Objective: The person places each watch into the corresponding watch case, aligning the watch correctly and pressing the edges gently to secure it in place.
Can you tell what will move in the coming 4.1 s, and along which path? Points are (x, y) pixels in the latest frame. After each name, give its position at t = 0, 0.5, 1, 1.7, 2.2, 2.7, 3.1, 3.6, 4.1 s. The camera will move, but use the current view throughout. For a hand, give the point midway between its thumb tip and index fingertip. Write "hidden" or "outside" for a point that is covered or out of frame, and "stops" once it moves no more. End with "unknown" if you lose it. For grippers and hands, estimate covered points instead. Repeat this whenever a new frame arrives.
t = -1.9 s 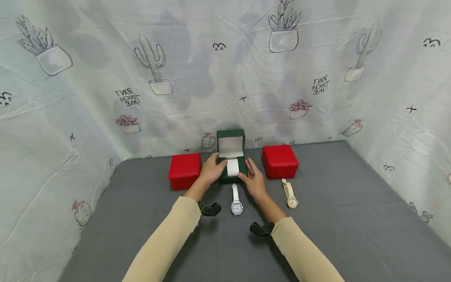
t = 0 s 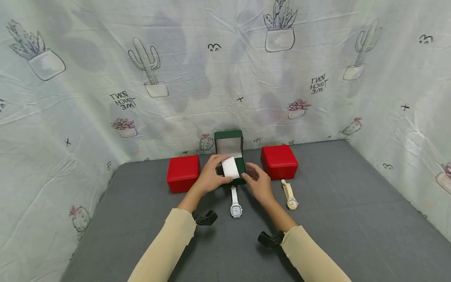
white watch cushion: (230, 168) (222, 181) (223, 186) (221, 186) (223, 195) (226, 193) (226, 191) (226, 195) (229, 194)
white wristwatch: (235, 207) (235, 207) (235, 208) (237, 199) (241, 194) (241, 185) (241, 189) (239, 191) (237, 193)
left hand: (229, 168) (220, 180) (221, 185) (220, 186) (222, 196) (223, 194) (224, 193) (226, 196) (227, 195)
right hand: (243, 170) (232, 196) (229, 205) (229, 198) (231, 195) (231, 183) (235, 178) (232, 183) (230, 184)

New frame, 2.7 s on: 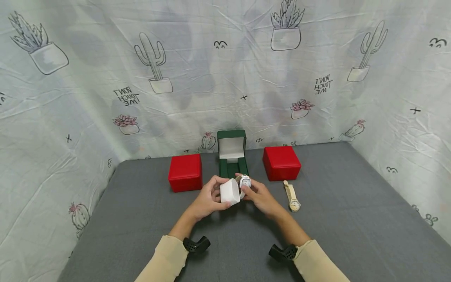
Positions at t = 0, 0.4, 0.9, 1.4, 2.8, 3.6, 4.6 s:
white wristwatch: (245, 184) (245, 188) (242, 190) (241, 192) (238, 189) (236, 189) (234, 188)

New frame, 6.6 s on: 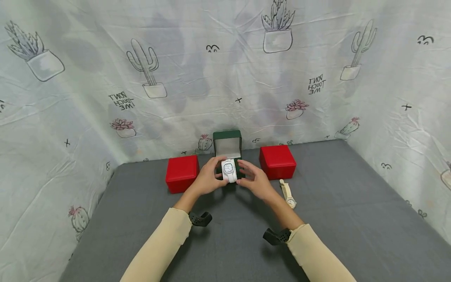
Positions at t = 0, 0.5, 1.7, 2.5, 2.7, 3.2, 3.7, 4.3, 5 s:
green watch case: (228, 157) (228, 157) (229, 159) (230, 158) (229, 159) (230, 163) (231, 165) stops
left hand: (225, 170) (227, 167) (216, 147) (215, 137) (214, 139) (217, 146) (219, 152) (220, 160) (221, 166)
right hand: (235, 171) (238, 171) (237, 171) (237, 170) (237, 170) (237, 170) (244, 160) stops

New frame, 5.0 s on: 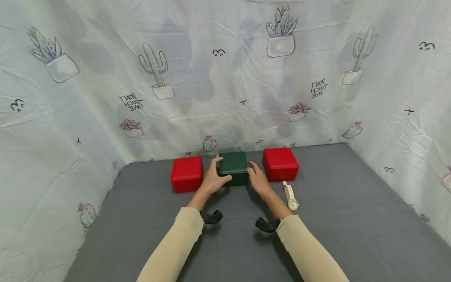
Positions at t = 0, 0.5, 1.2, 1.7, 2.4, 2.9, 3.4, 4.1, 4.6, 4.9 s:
red watch case: (280, 164) (280, 164) (280, 164) (283, 164) (283, 163) (284, 162) (282, 158) (280, 153) stops
left hand: (224, 167) (239, 161) (269, 161) (274, 162) (272, 159) (273, 152) (269, 142) (272, 157) (279, 163) (279, 165)
right hand: (247, 164) (259, 159) (296, 160) (294, 164) (289, 167) (292, 166) (292, 165) (292, 166) (297, 170) (293, 172)

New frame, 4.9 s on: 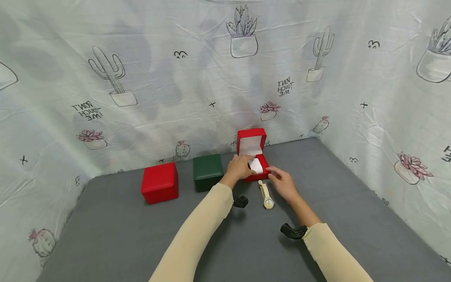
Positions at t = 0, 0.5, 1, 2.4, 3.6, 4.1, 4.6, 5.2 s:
white watch cushion: (256, 166) (256, 165) (256, 154) (248, 186) (250, 183) (250, 188) (247, 188) (246, 191)
cream and gold wristwatch: (268, 200) (268, 200) (268, 200) (267, 199) (264, 185) (262, 189) (258, 189) (256, 191)
left hand: (253, 166) (253, 164) (253, 154) (245, 185) (247, 186) (247, 191) (244, 193) (246, 195)
right hand: (266, 172) (266, 174) (265, 175) (263, 192) (258, 177) (254, 180) (248, 180) (248, 182)

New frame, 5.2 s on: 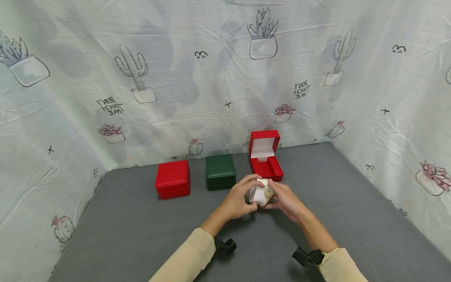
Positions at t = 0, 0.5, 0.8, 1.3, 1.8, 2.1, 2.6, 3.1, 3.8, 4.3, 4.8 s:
white watch cushion: (259, 192) (257, 188) (258, 186) (258, 189) (257, 188) (259, 190) (261, 187) (264, 181) (269, 167) stops
cream and gold wristwatch: (268, 193) (264, 185) (264, 183) (262, 187) (260, 185) (260, 186) (261, 185) (264, 180) (270, 166) stops
left hand: (260, 195) (256, 188) (253, 184) (254, 187) (253, 187) (255, 188) (256, 185) (261, 179) (266, 166) (265, 162) (266, 166)
right hand: (262, 183) (262, 181) (263, 183) (262, 186) (260, 185) (259, 186) (259, 187) (265, 178) (273, 167) (277, 167) (277, 169)

